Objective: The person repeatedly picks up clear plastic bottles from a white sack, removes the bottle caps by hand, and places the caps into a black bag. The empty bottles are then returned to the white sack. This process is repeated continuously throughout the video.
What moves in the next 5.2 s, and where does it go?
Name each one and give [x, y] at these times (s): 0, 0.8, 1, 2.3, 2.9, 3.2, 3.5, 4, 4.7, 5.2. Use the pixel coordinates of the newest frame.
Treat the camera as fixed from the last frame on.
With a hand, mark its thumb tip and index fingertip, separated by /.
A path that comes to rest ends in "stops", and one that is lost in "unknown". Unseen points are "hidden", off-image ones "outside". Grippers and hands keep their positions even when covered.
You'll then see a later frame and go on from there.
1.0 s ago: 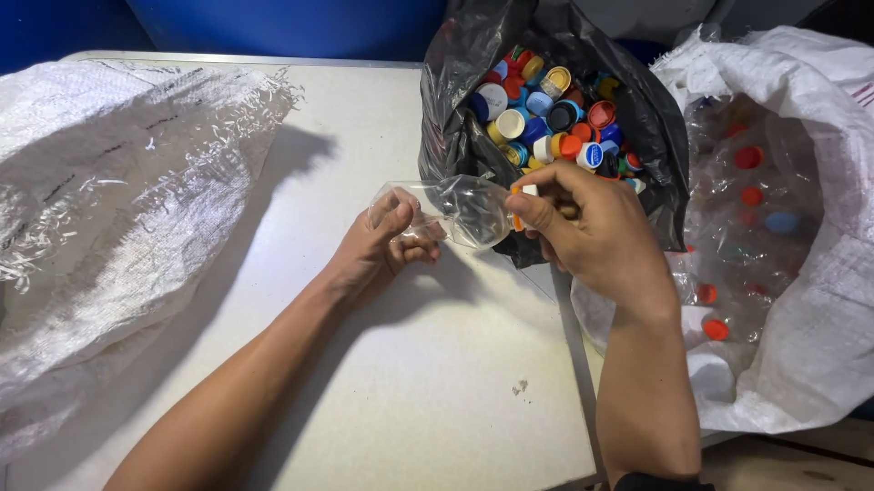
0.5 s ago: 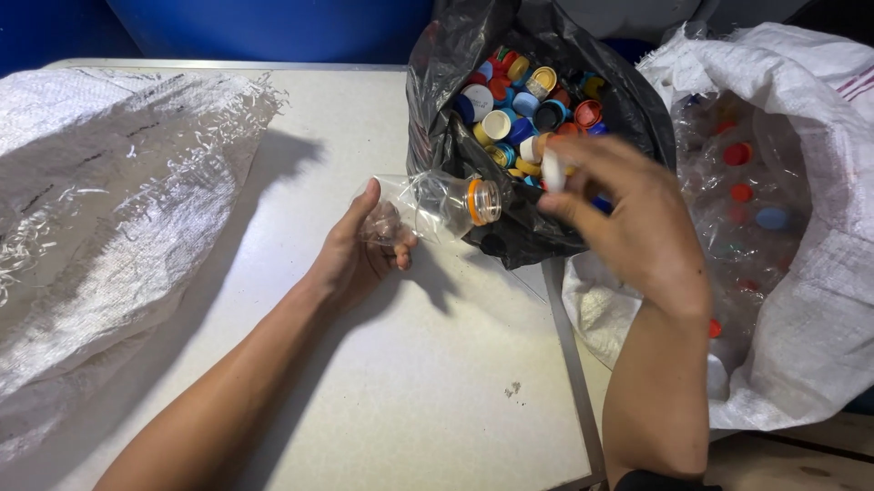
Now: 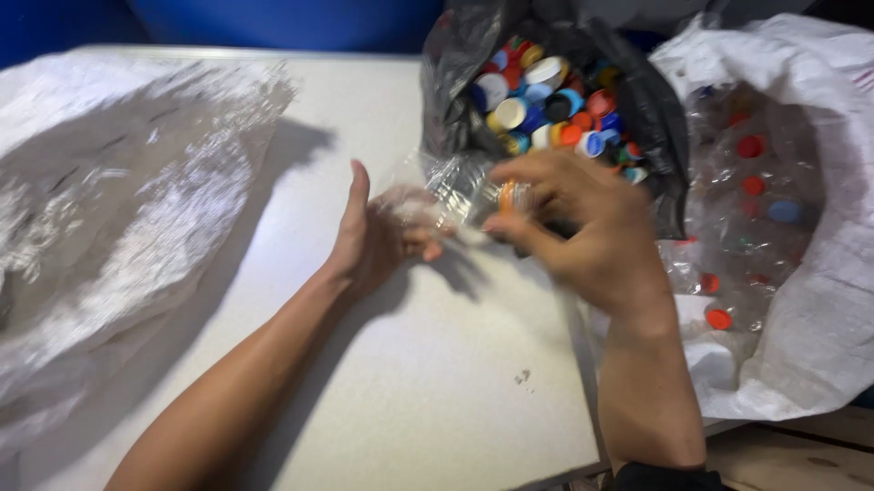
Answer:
clear plastic bottle with orange neck ring: [451, 195] [115, 230] [123, 218] hidden hidden hidden hidden hidden hidden hidden
clear plastic bottle with red neck ring: hidden [644, 262] [644, 262] [644, 262] [644, 262] [659, 277] [703, 272] [500, 215] [470, 212] [462, 204]
red bottle cap: [710, 284] [710, 284] [710, 284] [710, 284] [710, 284] [715, 301] [776, 299] [686, 248] [553, 173] hidden
left hand: [379, 168]/[426, 209] [405, 174]/[440, 203] [406, 174]/[440, 203] [411, 189]/[439, 219] [447, 209]/[463, 221] [449, 209]/[465, 223] [448, 209]/[461, 220] [450, 235]/[466, 205] [422, 198]/[434, 252] [425, 193]/[441, 248]
right hand: [481, 247]/[486, 189] [187, 224]/[182, 210] [199, 216]/[193, 205] [221, 265]/[198, 229] [703, 295]/[700, 267] [702, 307]/[710, 263] [739, 315]/[766, 272] [536, 145]/[564, 189] [541, 183]/[538, 163] [501, 216]/[493, 175]

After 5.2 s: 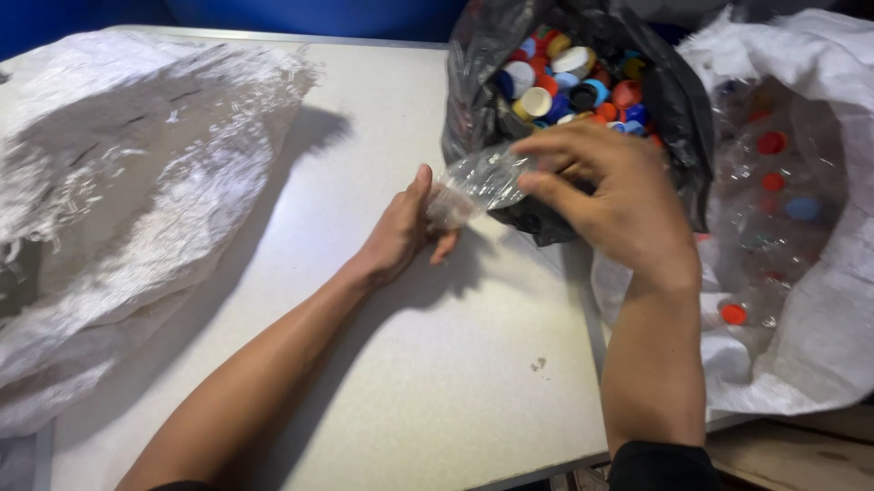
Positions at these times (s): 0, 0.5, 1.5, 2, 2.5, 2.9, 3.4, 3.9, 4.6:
clear plastic bottle with red neck ring: [478, 185] [110, 197] hidden hidden hidden hidden hidden hidden hidden
crumpled clear bottle with red neck ring: hidden hidden hidden hidden [526, 183] [503, 190] [498, 198] [488, 202] [198, 177]
crimson bottle cap: [620, 231] [620, 231] [620, 231] [627, 237] [597, 165] [564, 175] [565, 172] [567, 63] [567, 63]
left hand: [441, 173]/[456, 230] [447, 184]/[462, 199] [470, 200]/[483, 211] [471, 199]/[482, 215] [477, 210]/[476, 201] [479, 223]/[472, 191] [449, 191]/[461, 210] [436, 176]/[460, 208] [439, 190]/[448, 192]
right hand: [520, 197]/[513, 154] [131, 189]/[132, 158] [614, 230]/[612, 210] [656, 261]/[670, 230] [605, 198]/[617, 173] [563, 133]/[592, 184] [574, 186]/[569, 156] [639, 108]/[653, 66] [257, 192]/[252, 150]

